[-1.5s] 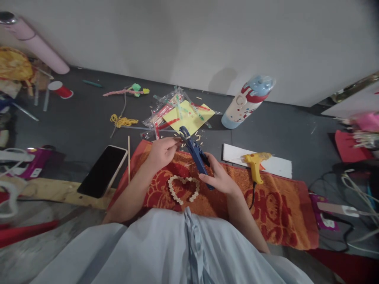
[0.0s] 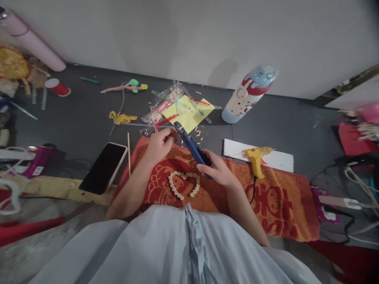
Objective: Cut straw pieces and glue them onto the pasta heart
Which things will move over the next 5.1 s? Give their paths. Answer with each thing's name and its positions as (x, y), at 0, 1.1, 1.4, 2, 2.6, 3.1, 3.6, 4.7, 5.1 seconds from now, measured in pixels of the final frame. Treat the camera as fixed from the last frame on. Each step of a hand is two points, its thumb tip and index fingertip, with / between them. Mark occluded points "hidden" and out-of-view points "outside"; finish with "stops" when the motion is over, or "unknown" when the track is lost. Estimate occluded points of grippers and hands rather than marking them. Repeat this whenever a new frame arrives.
blue cutting pliers: (192, 148) (191, 147) (191, 147) (193, 140) (191, 139) (190, 138) (195, 139) (191, 148) (192, 148)
thin wooden stick: (168, 135) (165, 135) (164, 135) (162, 133) (159, 132) (158, 133) (165, 131) (168, 135) (169, 135)
left hand: (171, 138)/(177, 136) (173, 136)/(169, 145) (173, 136)/(173, 144) (201, 154)/(194, 148) (202, 152)/(195, 143) (202, 151)/(195, 144) (189, 143)/(186, 142) (173, 135)/(173, 142) (177, 133)/(172, 144)
right hand: (196, 165)/(196, 153) (197, 163)/(195, 155) (198, 162)/(196, 156) (198, 157)/(196, 150) (195, 159)/(192, 149) (194, 158)/(192, 149) (200, 155)/(197, 150) (196, 167)/(195, 151) (194, 167)/(198, 148)

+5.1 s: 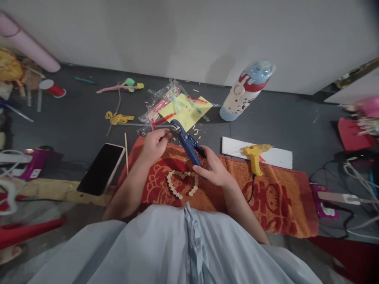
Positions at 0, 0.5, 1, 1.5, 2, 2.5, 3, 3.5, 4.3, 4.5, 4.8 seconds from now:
blue cutting pliers: (189, 148) (189, 146) (188, 146) (188, 145) (188, 145) (187, 145) (189, 143) (186, 138) stops
thin wooden stick: (165, 135) (164, 135) (163, 135) (162, 135) (161, 135) (161, 136) (158, 137) (153, 134) (154, 137) stops
left hand: (174, 132)/(169, 143) (168, 136)/(175, 136) (168, 136)/(173, 133) (168, 135)/(174, 133) (169, 134)/(173, 135) (168, 135)/(170, 142) (172, 133)/(172, 130) (198, 151)/(192, 144) stops
right hand: (192, 167)/(196, 147) (193, 164)/(194, 150) (193, 162)/(194, 150) (195, 160)/(193, 150) (195, 160)/(193, 150) (195, 160)/(193, 154) (195, 156)/(192, 154) (193, 159)/(190, 149) stops

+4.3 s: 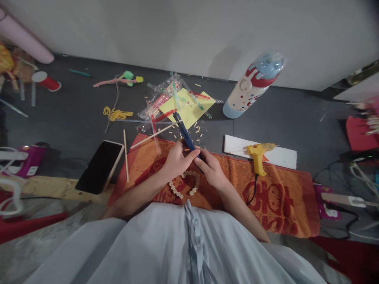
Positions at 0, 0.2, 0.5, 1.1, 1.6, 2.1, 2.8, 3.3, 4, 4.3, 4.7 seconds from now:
thin wooden stick: (154, 135) (154, 135) (157, 134) (159, 139) (160, 141) (159, 141) (160, 137) (155, 138) (155, 137) (160, 136) (158, 139)
left hand: (199, 149)/(194, 145) (200, 149)/(194, 145) (199, 147)/(193, 143) (172, 131)/(175, 129) (172, 130)/(171, 138) (173, 132)/(172, 137) (187, 139)/(178, 149) (201, 148)/(192, 142) (199, 147)/(193, 143) (175, 132)/(176, 129) (170, 132)/(173, 134)

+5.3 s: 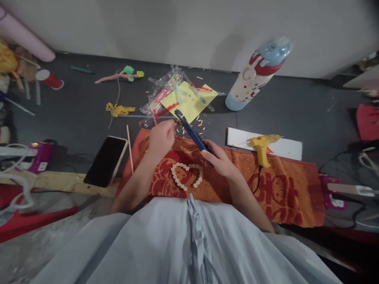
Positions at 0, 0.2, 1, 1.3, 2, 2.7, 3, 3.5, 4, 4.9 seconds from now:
blue cutting pliers: (193, 136) (193, 136) (193, 135) (193, 135) (193, 127) (189, 128) (190, 128) (191, 135) stops
thin wooden stick: (163, 134) (163, 134) (163, 133) (163, 133) (161, 127) (157, 127) (157, 127) (161, 130) (164, 132) (164, 132)
left hand: (175, 125)/(174, 135) (176, 124)/(176, 134) (175, 125)/(178, 129) (175, 126)/(176, 134) (196, 136)/(188, 142) (201, 142)/(196, 137) (201, 140)/(196, 138) (172, 125)/(174, 124) (175, 126)/(176, 134) (176, 126)/(182, 126)

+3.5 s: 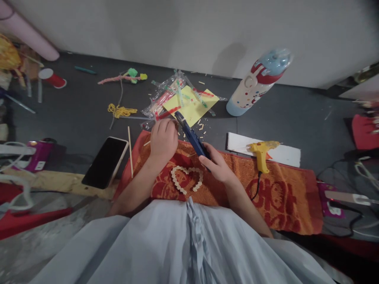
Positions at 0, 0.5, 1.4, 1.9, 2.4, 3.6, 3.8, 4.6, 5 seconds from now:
blue cutting pliers: (193, 139) (195, 141) (195, 141) (194, 141) (194, 141) (191, 133) (192, 133) (196, 132) (203, 135)
left hand: (175, 128)/(176, 127) (177, 129)/(178, 137) (178, 129)/(184, 129) (179, 128)/(185, 128) (175, 130)/(182, 131) (206, 147)/(198, 139) (206, 147)/(198, 141) (197, 139)/(194, 139) (175, 137)/(175, 136)
right hand: (199, 156)/(197, 144) (202, 161)/(199, 144) (202, 158)/(199, 146) (202, 158)/(199, 147) (202, 157)/(198, 147) (199, 154)/(193, 142) (199, 154)/(193, 142) (201, 150)/(198, 149) (206, 148)/(203, 149)

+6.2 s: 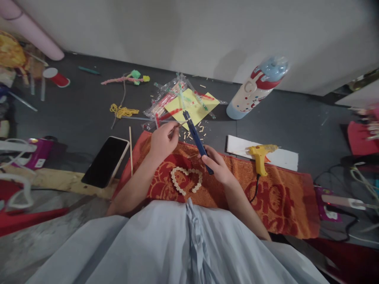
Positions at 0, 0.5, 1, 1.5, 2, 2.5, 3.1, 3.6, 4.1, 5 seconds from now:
blue cutting pliers: (197, 140) (196, 139) (195, 139) (195, 138) (196, 137) (192, 135) (191, 134) (192, 135) (193, 134) (197, 142)
left hand: (177, 130)/(180, 128) (178, 129)/(181, 129) (177, 130)/(182, 126) (176, 130)/(183, 125) (181, 132)/(183, 127) (205, 151)/(199, 144) (206, 150)/(199, 145) (206, 149)/(199, 145) (206, 147)/(200, 144) (179, 128)/(181, 128)

